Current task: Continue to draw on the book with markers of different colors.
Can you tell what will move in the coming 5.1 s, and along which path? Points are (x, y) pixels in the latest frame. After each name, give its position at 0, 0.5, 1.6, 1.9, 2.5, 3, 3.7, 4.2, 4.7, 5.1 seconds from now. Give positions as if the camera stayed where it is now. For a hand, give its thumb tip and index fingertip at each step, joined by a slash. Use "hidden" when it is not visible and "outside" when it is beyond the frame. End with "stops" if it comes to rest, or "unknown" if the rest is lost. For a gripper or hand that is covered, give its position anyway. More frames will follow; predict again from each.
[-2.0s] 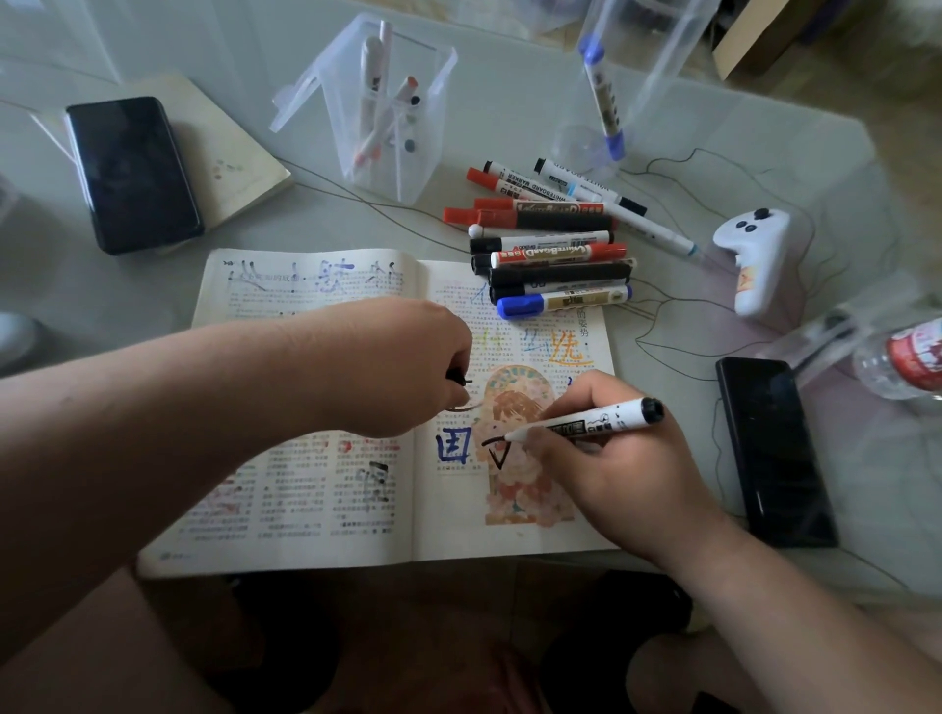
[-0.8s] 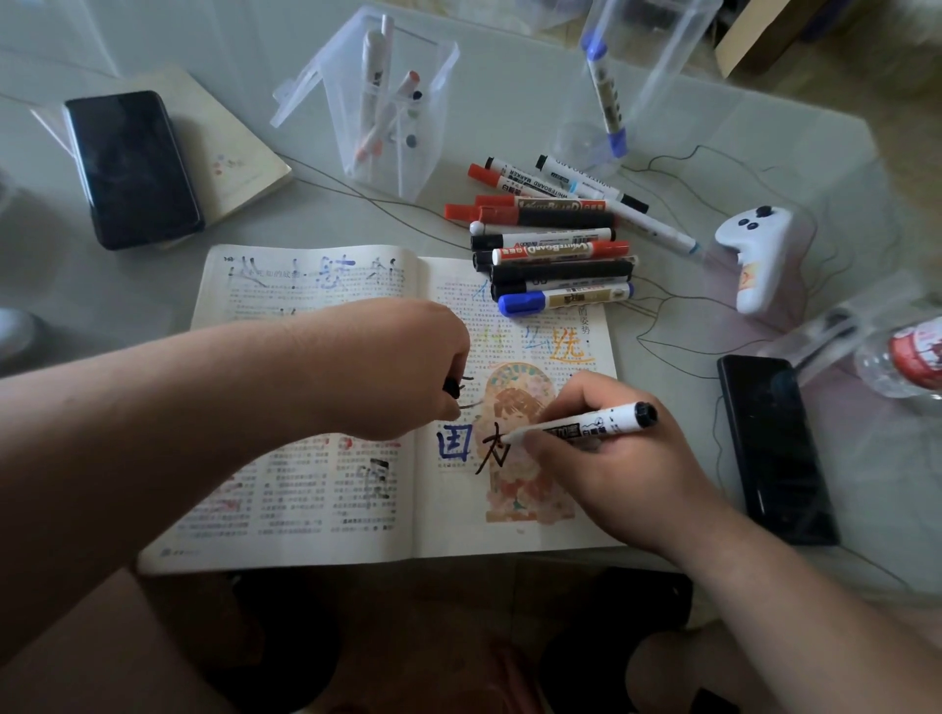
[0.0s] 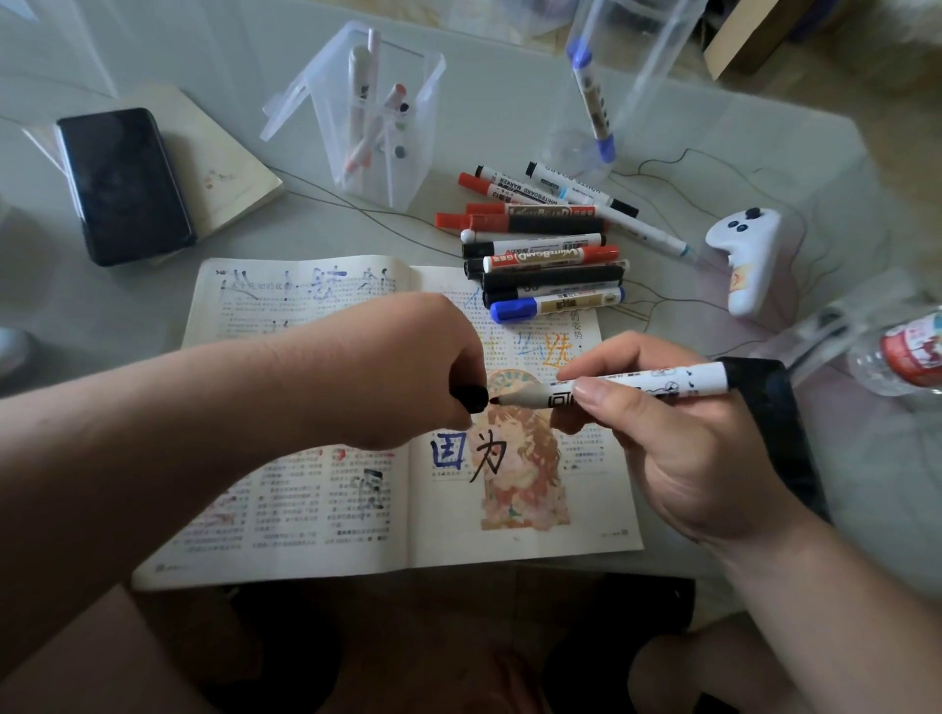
white whiteboard marker with black end: (618, 387) (625, 372) (558, 349) (581, 332) outside (599, 58) stops
black marker cap: (469, 397) hidden (491, 336) (549, 179) outside hidden hidden hidden hidden hidden
white marker with blue end: (561, 302) (561, 302) (561, 302) (561, 302) (561, 302) (543, 297) (566, 358) (651, 365) (653, 354) (722, 354)
blue marker cap: (512, 309) (512, 309) (512, 309) (512, 309) (512, 309) (513, 306) (507, 351) hidden hidden hidden
left hand: (481, 413)/(483, 401) (549, 400)/(537, 403) (548, 275)/(508, 316) (536, 218)/(520, 251) (528, 154)/(534, 163) (488, 176)/(487, 198) (552, 376)/(553, 336) (588, 389)/(589, 396) (619, 367)/(607, 389) (577, 345)/(558, 328)
right hand: (591, 380)/(563, 380) (592, 372)/(574, 365) (605, 345)/(604, 342) (606, 298)/(597, 278) outside (586, 275)/(581, 274) (523, 358)/(537, 349) (612, 366)/(610, 375) (607, 351)/(613, 367) (669, 352)/(701, 357)

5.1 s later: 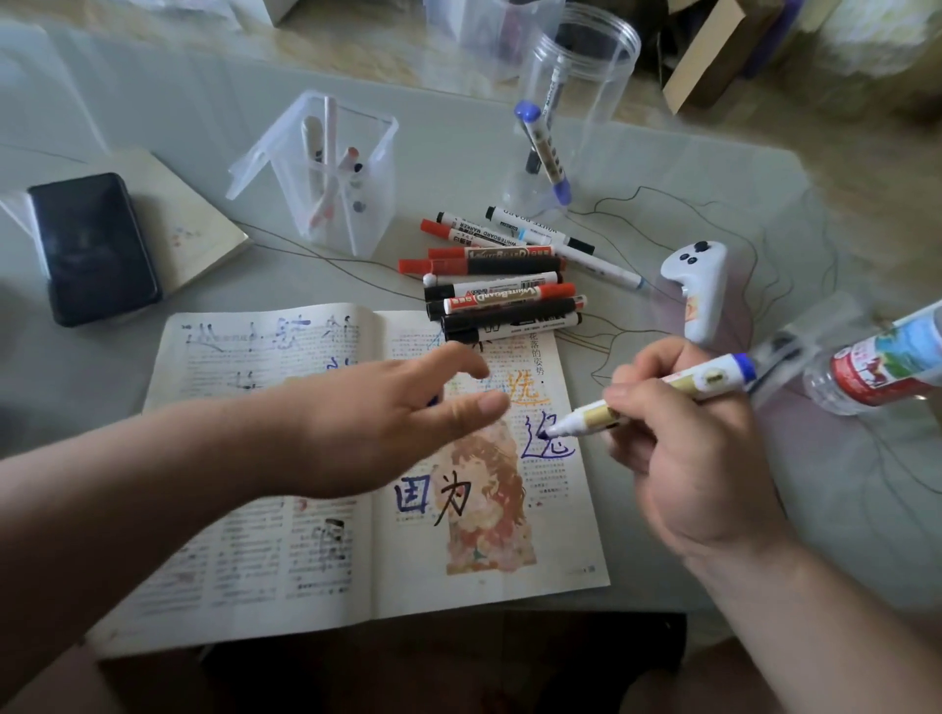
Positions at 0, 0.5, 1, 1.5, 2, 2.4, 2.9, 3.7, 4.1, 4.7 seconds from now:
white marker with blue end: (651, 396) (562, 460) (590, 441) (566, 467) (560, 467) (546, 480) (574, 462) (557, 480) (567, 471) (593, 423)
blue marker cap: hidden (420, 412) (422, 419) (426, 430) (426, 430) (426, 430) (427, 431) (426, 431) (429, 431) (440, 431)
left hand: (510, 394)/(504, 372) (401, 412)/(454, 397) (443, 432)/(457, 416) (429, 433)/(463, 430) (432, 428)/(463, 427) (431, 427)/(462, 427) (431, 426)/(464, 425) (433, 429)/(464, 427) (432, 432)/(462, 431) (455, 443)/(483, 394)
right hand: (606, 393)/(633, 399) (524, 434)/(541, 468) (529, 440)/(560, 437) (510, 474)/(528, 469) (506, 477)/(525, 475) (495, 488)/(509, 488) (525, 473)/(546, 478) (502, 493)/(524, 491) (517, 484)/(537, 488) (547, 442)/(542, 426)

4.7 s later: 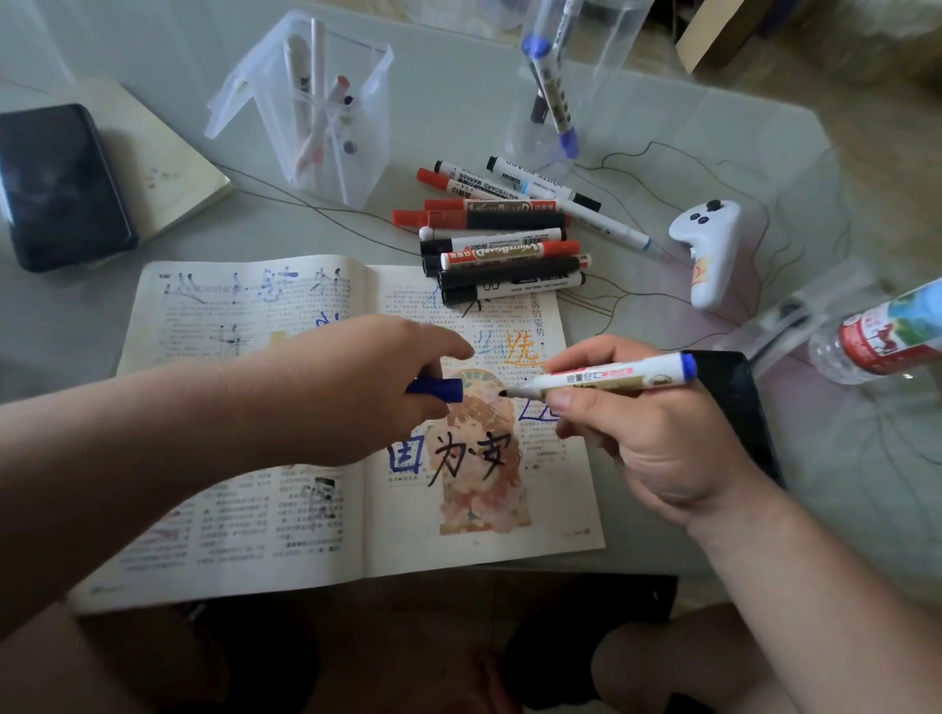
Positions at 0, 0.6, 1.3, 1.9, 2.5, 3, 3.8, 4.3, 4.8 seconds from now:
white marker with blue end: (601, 380) (631, 358) (560, 370) (517, 365) (528, 343) (645, 51) (567, 79) stops
blue marker cap: (437, 389) (481, 373) (455, 362) (464, 354) (459, 351) (563, 86) (574, 131) stops
red-labelled whiteboard marker: (509, 253) (509, 253) (509, 253) (509, 253) (509, 253) (509, 253) (509, 253) (481, 252) (482, 255)
left hand: (453, 401)/(482, 351) (493, 381)/(507, 361) (495, 329)/(476, 378) (476, 247)/(448, 341) (461, 278)/(412, 310) (432, 100)/(301, 151) (421, 170)/(318, 195) (427, 218)/(338, 240) (433, 229)/(348, 250)
right hand: (550, 400)/(545, 383) (600, 361)/(601, 349) (561, 372)/(556, 322) (537, 338)/(537, 365) (538, 333)/(538, 312) outside (555, 258)/(533, 244) (525, 258)/(485, 236) (529, 262)/(498, 237)

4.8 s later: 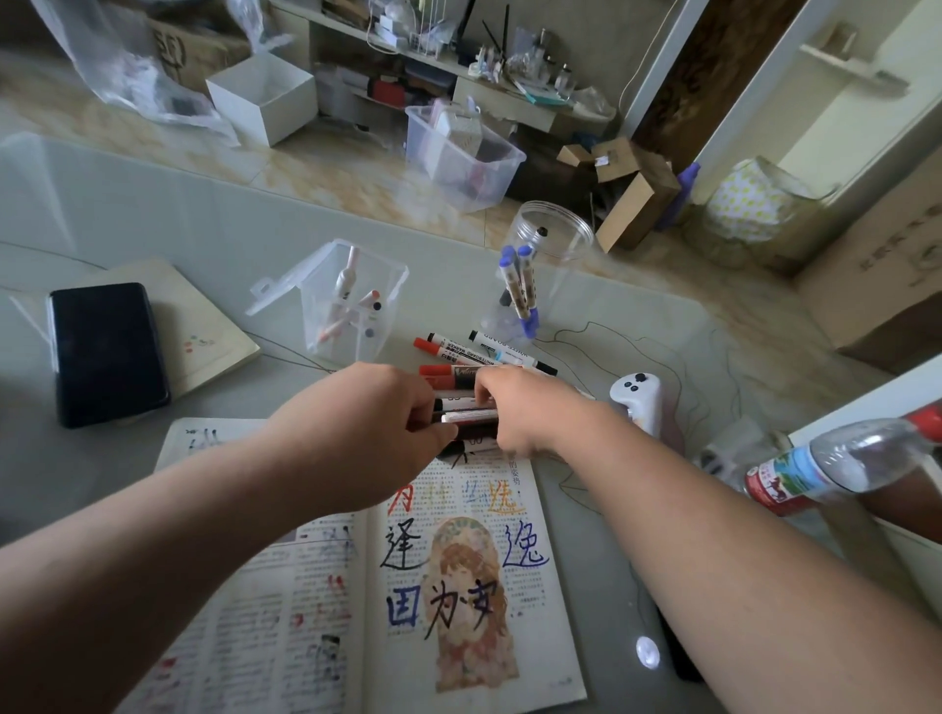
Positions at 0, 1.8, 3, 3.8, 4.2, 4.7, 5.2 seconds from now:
red-labelled whiteboard marker: (469, 417) (611, 601) (592, 573) (596, 570) (593, 575) (594, 581) (605, 572)
left hand: (452, 418)/(393, 438) (603, 632)/(572, 661) (466, 561)/(491, 494) stops
right hand: (509, 426)/(484, 405) (580, 611)/(578, 627) (543, 578)/(557, 585) (547, 582)/(562, 586) (547, 586)/(563, 591) (549, 591)/(561, 598) (558, 594)/(581, 600)

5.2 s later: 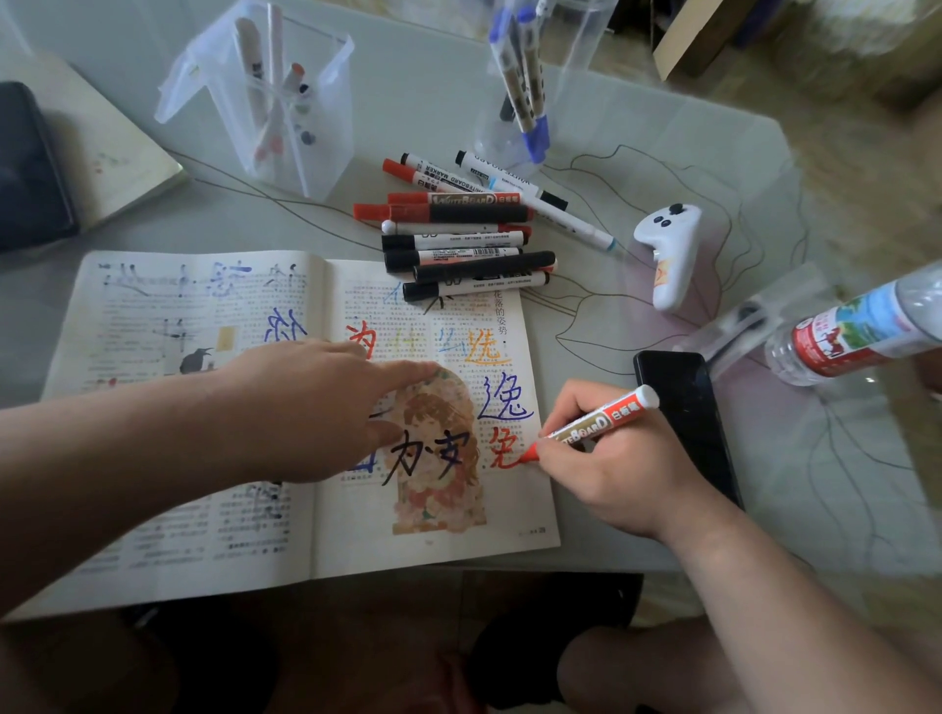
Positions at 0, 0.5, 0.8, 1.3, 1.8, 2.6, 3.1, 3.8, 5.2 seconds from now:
red-labelled whiteboard marker: (592, 425) (589, 422) (574, 424) (563, 429) (558, 446) (597, 371) (559, 354) (480, 372) outside
red marker cap: hidden hidden hidden hidden hidden (410, 386) (394, 370) (317, 330) outside
left hand: (424, 413)/(458, 340) (424, 411)/(458, 340) (424, 409)/(458, 338) (424, 413)/(458, 338) (422, 413)/(456, 338) (413, 411)/(482, 291) (392, 402)/(470, 264) (361, 225)/(326, 334) (370, 147)/(305, 197)
right hand: (534, 446)/(558, 452) (532, 436)/(548, 443) (516, 427)/(522, 425) (519, 429)/(513, 431) (511, 451)/(507, 459) (527, 381)/(535, 374) (430, 364)/(451, 361) (440, 365)/(444, 348) outside

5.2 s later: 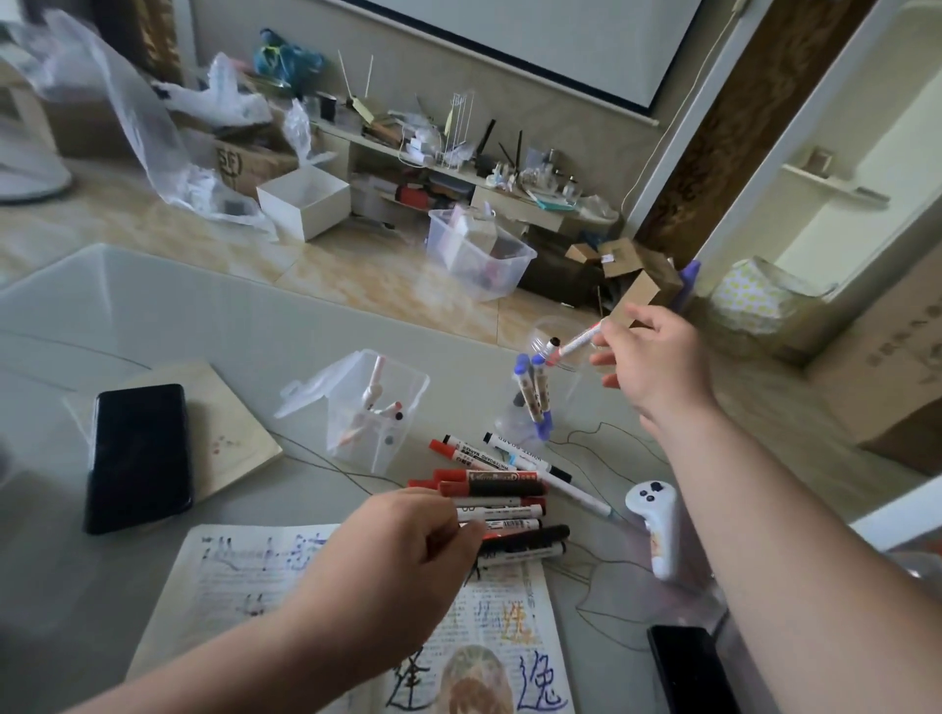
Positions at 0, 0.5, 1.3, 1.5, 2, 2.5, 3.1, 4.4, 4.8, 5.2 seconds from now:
red-labelled whiteboard marker: (580, 340) (568, 354) (549, 377) stops
white marker with black end: (521, 555) (521, 555) (521, 555) (480, 554) (493, 575) outside (607, 632) outside stops
black marker cap: (461, 561) (461, 561) (461, 561) (459, 554) (464, 564) (446, 601) (413, 665) hidden hidden hidden
left hand: (487, 523)/(439, 550) (466, 558)/(405, 586) (390, 647)/(385, 640) (346, 667)/(390, 619) (417, 650)/(421, 588) outside/(523, 710) outside/(494, 662) outside/(445, 621) stops
right hand: (612, 319)/(619, 304) (515, 596)/(513, 605) (493, 555)/(483, 514) (493, 555)/(482, 547) (491, 581)/(494, 575) outside/(540, 693) (568, 628)/(587, 655) outside outside outside

